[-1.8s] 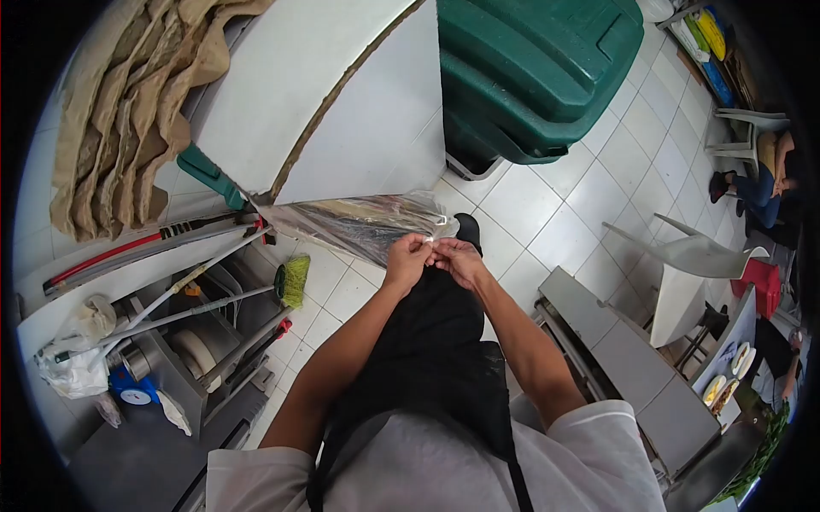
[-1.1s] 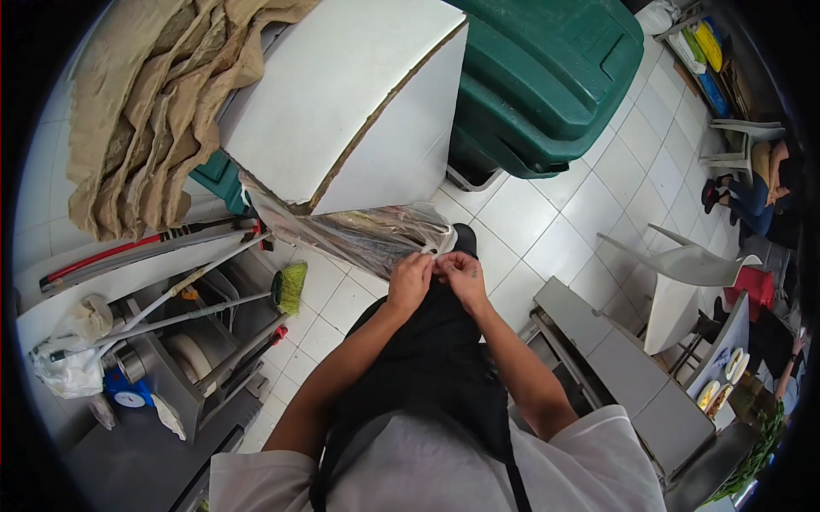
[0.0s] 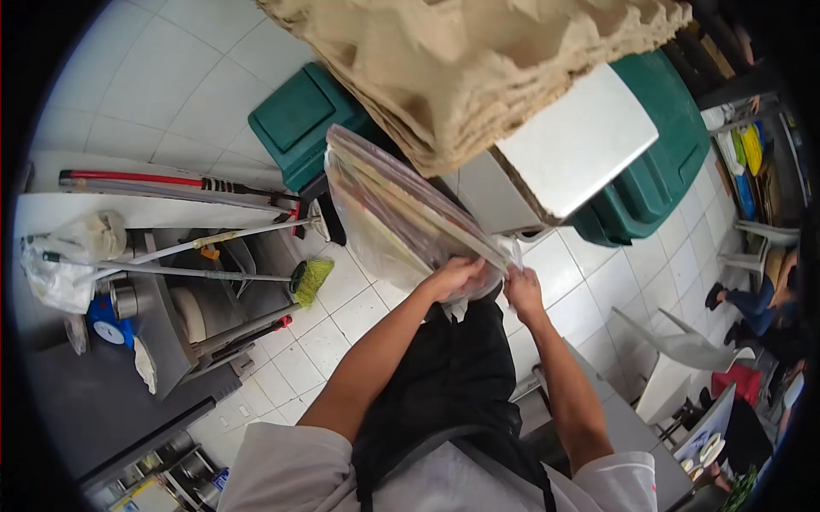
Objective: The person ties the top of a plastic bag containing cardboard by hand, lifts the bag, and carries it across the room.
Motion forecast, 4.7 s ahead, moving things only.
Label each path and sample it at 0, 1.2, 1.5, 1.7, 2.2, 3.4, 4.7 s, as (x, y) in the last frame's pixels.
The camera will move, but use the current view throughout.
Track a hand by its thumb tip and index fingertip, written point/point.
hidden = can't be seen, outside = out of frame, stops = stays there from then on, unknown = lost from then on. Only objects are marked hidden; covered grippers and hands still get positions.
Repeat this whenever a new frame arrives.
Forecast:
clear plastic bag of flattened cardboard: (407, 220) (429, 232) (429, 231) (434, 228) (439, 238) (440, 245) (428, 234)
left hand: (480, 251)/(484, 267) (514, 264)/(519, 288) (529, 281)/(515, 293) (525, 296)/(514, 308) (506, 327)/(499, 334) (531, 279)/(519, 281) (510, 300)/(502, 301)
right hand: (507, 272)/(510, 270) (521, 303)/(525, 309) (518, 318)/(519, 323) (521, 325)/(522, 332) (508, 347)/(512, 352) (511, 319)/(514, 316) (500, 321)/(503, 321)

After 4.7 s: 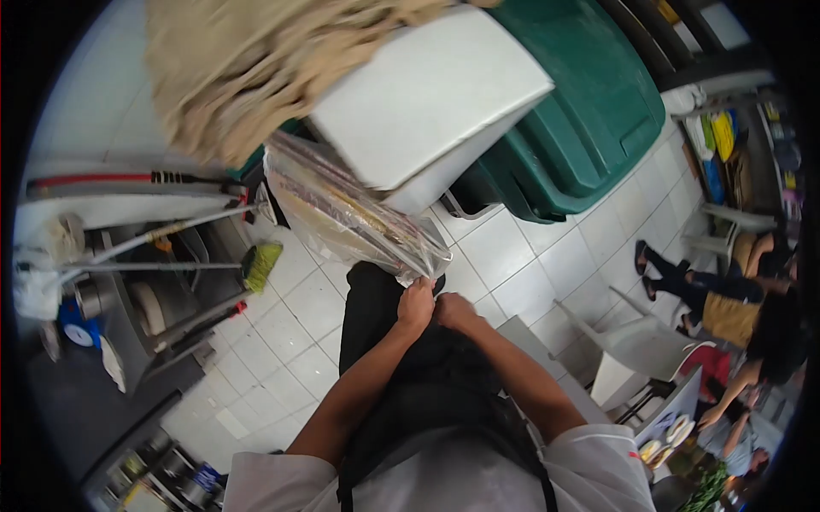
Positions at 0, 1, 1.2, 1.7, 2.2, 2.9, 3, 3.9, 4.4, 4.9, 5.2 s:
clear plastic bag of flattened cardboard: (351, 215) (333, 211) (343, 207) (340, 207) (338, 208) (344, 212) (342, 212) (355, 216) (360, 229) stops
left hand: (436, 279)/(430, 280) (426, 287)/(428, 281) (426, 287)/(429, 283) (426, 287)/(428, 280) (421, 286)/(426, 279) (423, 290)/(422, 285) (424, 292)/(422, 287) (435, 287)/(432, 287) (430, 283)/(438, 284) (422, 274)/(446, 280) (419, 273)/(448, 278)
right hand: (429, 301)/(434, 301) (434, 269)/(433, 268) (446, 270)/(452, 275) (408, 255)/(409, 248) (445, 267)/(448, 270) (437, 273)/(439, 270) (431, 266)/(434, 263) (447, 283)/(446, 286) (444, 284)/(439, 285) (438, 290)/(440, 292) (445, 287)/(446, 286)

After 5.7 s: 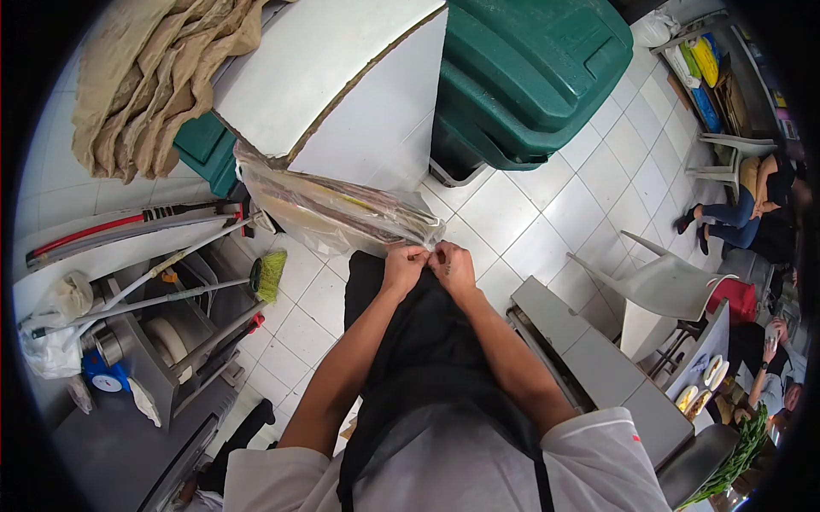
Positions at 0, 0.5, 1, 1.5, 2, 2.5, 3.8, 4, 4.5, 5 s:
clear plastic bag of flattened cardboard: (340, 211) (340, 212) (338, 212) (336, 210) (333, 204) (331, 203) (320, 202) (318, 203) (323, 208) (328, 211)
left hand: (429, 252)/(429, 252) (426, 248)/(426, 246) (423, 244)/(418, 241) (423, 252)/(416, 251) (424, 246)/(435, 247) (429, 247)/(439, 250) (421, 267)/(420, 269) (421, 274)/(421, 273) (429, 275)/(430, 268) (430, 253)/(438, 261)
right hand: (438, 250)/(442, 247) (435, 246)/(439, 244) (430, 240)/(429, 251) (420, 240)/(418, 248) (436, 242)/(431, 258) (433, 249)/(425, 263) (427, 234)/(416, 248) (424, 253)/(413, 261) (432, 248)/(423, 256) (436, 258)/(429, 265)

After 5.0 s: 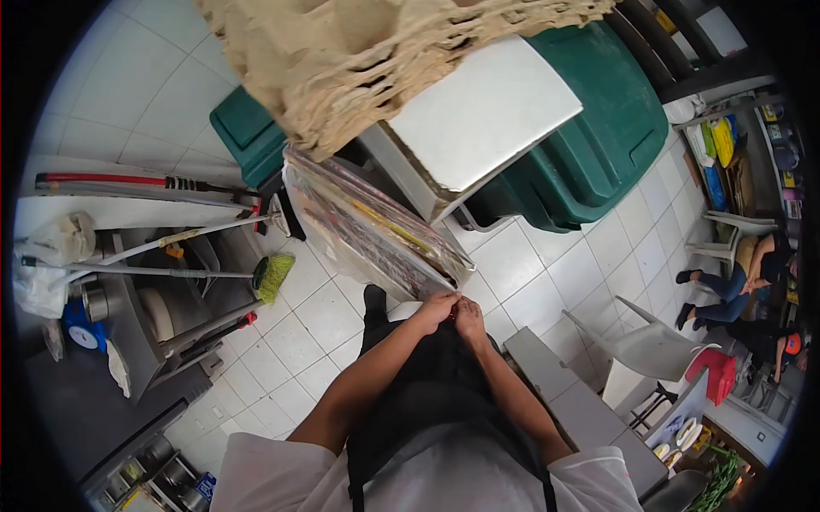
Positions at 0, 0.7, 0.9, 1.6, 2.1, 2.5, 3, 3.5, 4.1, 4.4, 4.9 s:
clear plastic bag of flattened cardboard: (372, 230) (377, 236) (374, 236) (353, 250) (339, 286) (347, 287) (433, 313) (566, 292) (581, 282) (583, 296) (587, 306)
left hand: (460, 289)/(466, 298) (393, 295)/(390, 298) (340, 292)/(332, 291) (279, 165)/(290, 173) (252, 223)/(262, 235) (259, 225)/(264, 235) (311, 309)/(325, 314) (478, 329)/(485, 339) (628, 240)/(627, 232) (638, 251)/(634, 247) (643, 261)/(636, 255)
right hand: (463, 295)/(454, 301) (452, 287)/(479, 259) (454, 276)/(463, 268) (424, 334)/(432, 325) (400, 376)/(397, 362) (416, 357)/(411, 345) (557, 318)/(547, 312) (635, 236)/(629, 237) (633, 296)/(625, 295) (516, 369)/(500, 360) (506, 376)/(507, 380)

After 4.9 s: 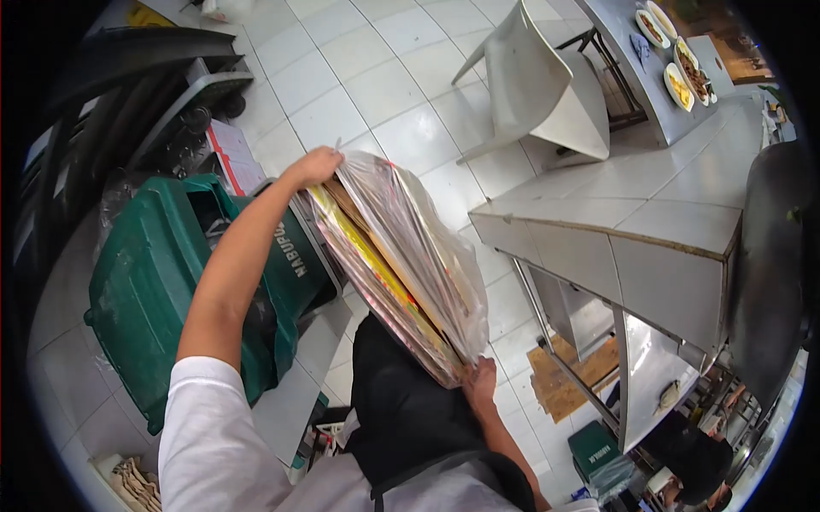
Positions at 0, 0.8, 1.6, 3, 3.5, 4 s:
clear plastic bag of flattened cardboard: (400, 262) (58, 224) hidden (183, 256) hidden hidden
right hand: (468, 365)/(477, 357) (679, 349)/(670, 306) outside (291, 68)/(290, 71) unknown

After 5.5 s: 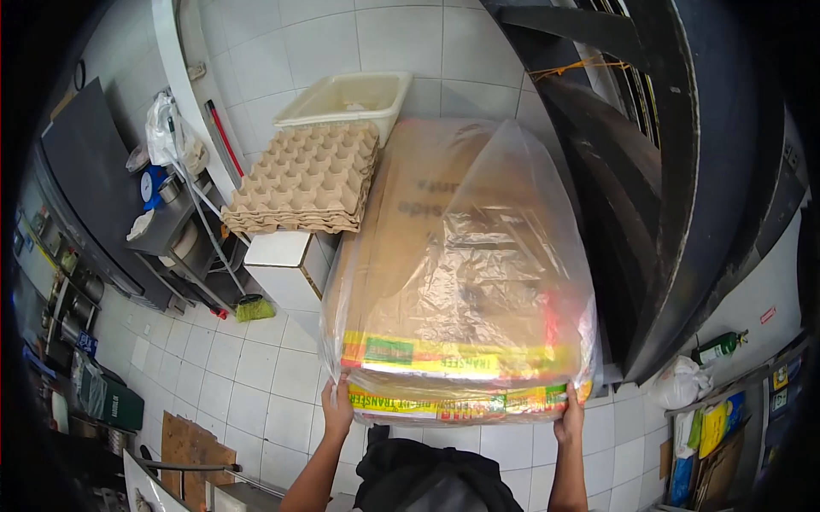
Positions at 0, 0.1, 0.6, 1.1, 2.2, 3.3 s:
clear plastic bag of flattened cardboard: (461, 271) (463, 277) (460, 287) (457, 289) (464, 286) (449, 291)
left hand: (343, 376)/(343, 370) (342, 377)/(336, 368) (327, 391)/(324, 390) (345, 403)/(339, 376) (337, 376)/(330, 371) (325, 393)/(327, 398)
right hand: (574, 384)/(575, 375) (582, 386)/(584, 377) (581, 393)/(583, 388) (518, 423)/(531, 401) (572, 388)/(584, 385) (544, 464)/(532, 465)

